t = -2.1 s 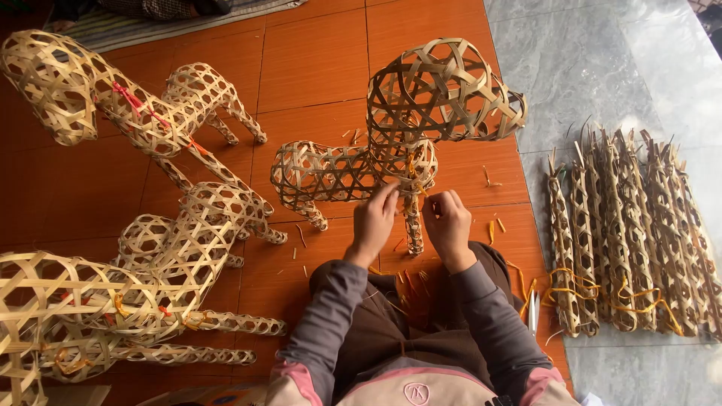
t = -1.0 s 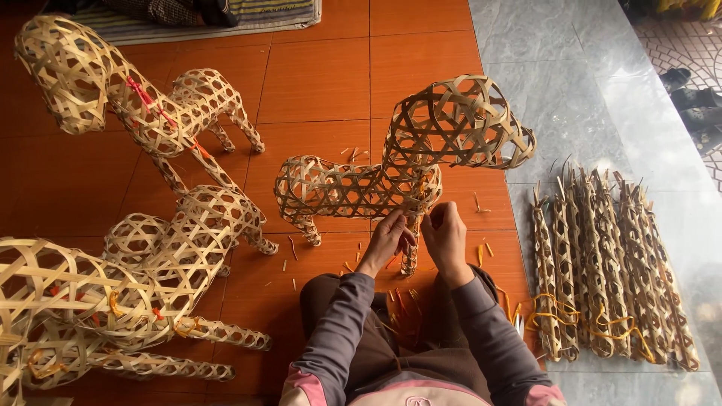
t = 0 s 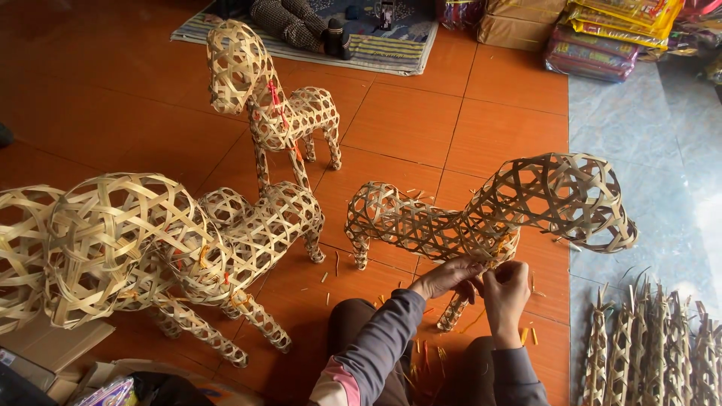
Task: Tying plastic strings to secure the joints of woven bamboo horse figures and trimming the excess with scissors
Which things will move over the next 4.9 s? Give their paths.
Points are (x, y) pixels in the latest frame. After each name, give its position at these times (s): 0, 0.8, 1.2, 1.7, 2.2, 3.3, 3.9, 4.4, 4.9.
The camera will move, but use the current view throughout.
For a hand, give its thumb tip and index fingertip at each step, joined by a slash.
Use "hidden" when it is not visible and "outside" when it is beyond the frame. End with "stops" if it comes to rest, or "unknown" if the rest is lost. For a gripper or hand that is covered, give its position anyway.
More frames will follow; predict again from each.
woven bamboo horse figure: (479, 226) (478, 230) (478, 231) (475, 237) (470, 235) (469, 243) (478, 241) (475, 237) (473, 238)
yellow plastic string: (487, 266) (488, 262) (488, 264) (488, 268) (491, 275) (487, 282) (490, 271) stops
left hand: (488, 263)/(494, 274) (488, 257)/(493, 277) (489, 262)/(494, 280) (484, 269)/(492, 278) (483, 273)/(482, 288) (483, 278)/(487, 290) (480, 268)/(487, 276) (471, 268)/(487, 270) (472, 265)/(487, 269)
right hand: (495, 274)/(506, 268) (495, 266)/(505, 261) (490, 265)/(496, 273) (489, 266)/(496, 272) (487, 287)/(502, 271) (495, 284)/(505, 281) (486, 272)/(500, 266) (488, 276)/(500, 278) (490, 277)/(490, 274)

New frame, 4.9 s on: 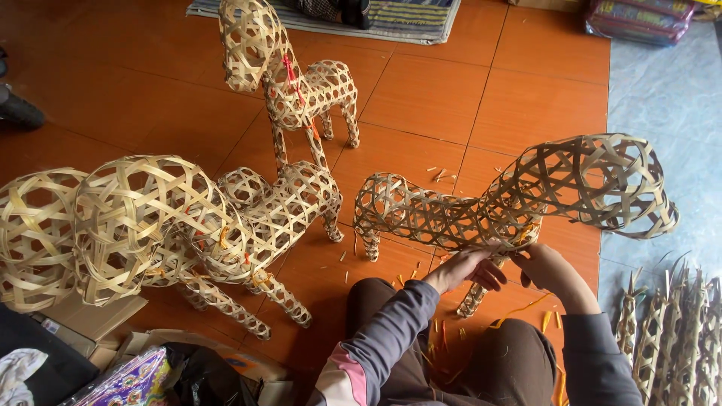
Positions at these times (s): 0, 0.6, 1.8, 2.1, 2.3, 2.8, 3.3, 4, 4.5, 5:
yellow plastic string: (508, 253) (508, 253) (500, 254) (498, 251) (497, 252) (493, 255) (501, 255) (512, 255) (504, 255) (505, 250)
left hand: (495, 246)/(512, 250) (496, 247)/(505, 253) (486, 251)/(492, 273) (485, 248)/(496, 252) (484, 248)/(497, 252) (478, 258)/(483, 249) (490, 251)/(496, 259) (489, 249)/(494, 252) (506, 249)/(515, 243) (510, 244)/(512, 269)
right hand: (514, 258)/(514, 255) (513, 259)/(513, 255) (505, 255)/(517, 277) (502, 252)/(517, 270) (504, 253)/(515, 278) (510, 257)/(504, 261) (508, 255)/(502, 255) (519, 260)/(524, 258) (511, 254)/(515, 252) (511, 251)/(518, 255)

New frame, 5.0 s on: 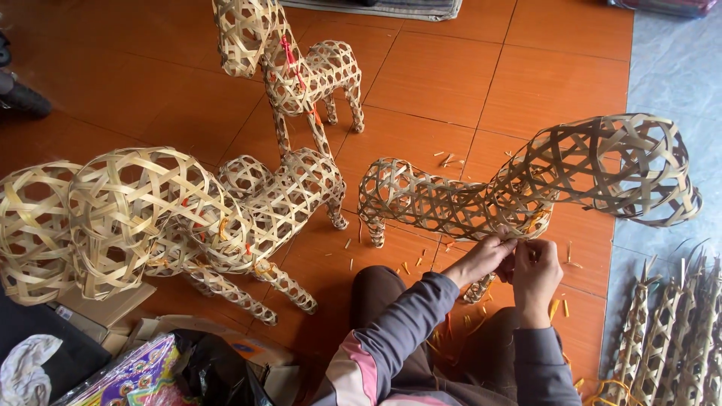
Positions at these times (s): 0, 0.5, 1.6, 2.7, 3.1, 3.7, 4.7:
woven bamboo horse figure: (505, 205) (506, 202) (503, 203) (500, 209) (503, 207) (498, 208) (476, 210)
left hand: (521, 235)/(523, 261) (516, 238)/(522, 245) (518, 232)/(516, 263) (494, 244)/(499, 253) (498, 240)/(504, 254) (496, 240)/(499, 244) (488, 246)/(492, 244)
right hand: (522, 241)/(530, 245) (521, 246)/(522, 244) (520, 236)/(552, 231) (528, 244)/(554, 218) (526, 244)/(555, 218) (522, 241)/(549, 212) (515, 259)/(517, 257)

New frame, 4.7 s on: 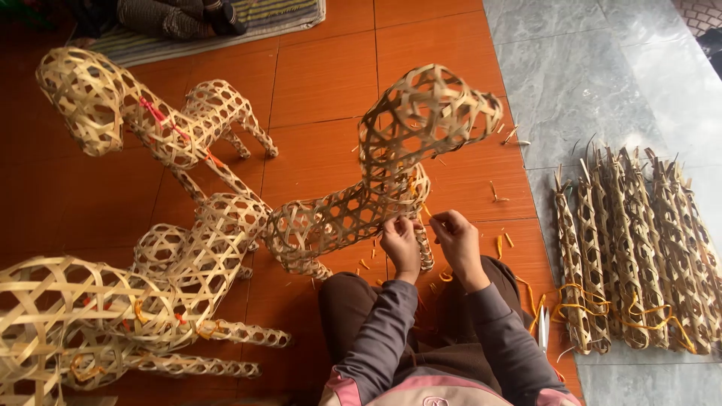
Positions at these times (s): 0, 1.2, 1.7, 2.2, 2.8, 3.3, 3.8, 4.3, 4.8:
yellow plastic string: (425, 212) (398, 211) (392, 210) (403, 220) (392, 241) (388, 240) (395, 240) stops
left hand: (406, 219)/(409, 216) (379, 212)/(381, 212) (377, 227)/(381, 227) (403, 221)/(407, 216) (400, 223)/(400, 221) (403, 228)/(399, 230) (404, 215)/(395, 215) (374, 225)/(383, 227) (395, 230)/(406, 229)
right hand: (431, 221)/(432, 219) (400, 210)/(405, 194) (414, 211)/(414, 205) (400, 243)/(400, 245) (410, 220)/(406, 219) (402, 233)/(408, 232) (398, 219)/(388, 212) (417, 212)/(423, 215) (405, 212)/(405, 214)

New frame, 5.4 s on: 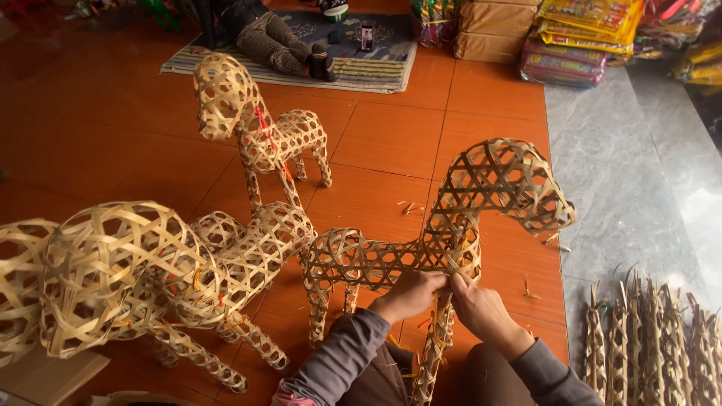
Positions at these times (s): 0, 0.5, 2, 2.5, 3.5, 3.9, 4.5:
yellow plastic string: (438, 295) (450, 285) (453, 294) (451, 289) (444, 288) (445, 287) (451, 291)
left hand: (439, 287)/(450, 287) (440, 283)/(450, 284) (452, 295)/(454, 295) (448, 286)/(447, 280) (437, 285)/(443, 275) (440, 291)/(438, 291) (439, 293)/(434, 302)
right hand: (452, 291)/(456, 290) (454, 292)/(460, 294) (463, 298)/(458, 282) (451, 300)/(450, 295) (446, 297)/(444, 297) (446, 289)/(442, 295) (464, 296)/(469, 306)

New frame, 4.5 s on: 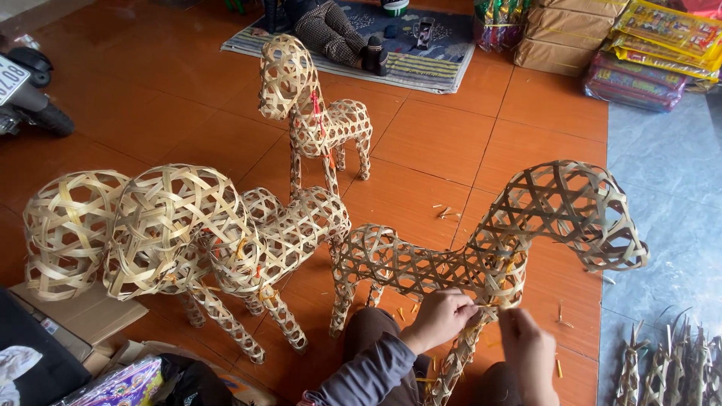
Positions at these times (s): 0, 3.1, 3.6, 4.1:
woven bamboo horse figure: (485, 262) (494, 249) (490, 250) (495, 259)
yellow plastic string: (487, 307) (480, 293) (474, 293) (475, 305)
left hand: (475, 307)/(468, 315) (475, 301)/(472, 297) (471, 301)/(467, 304) (472, 307)/(470, 310)

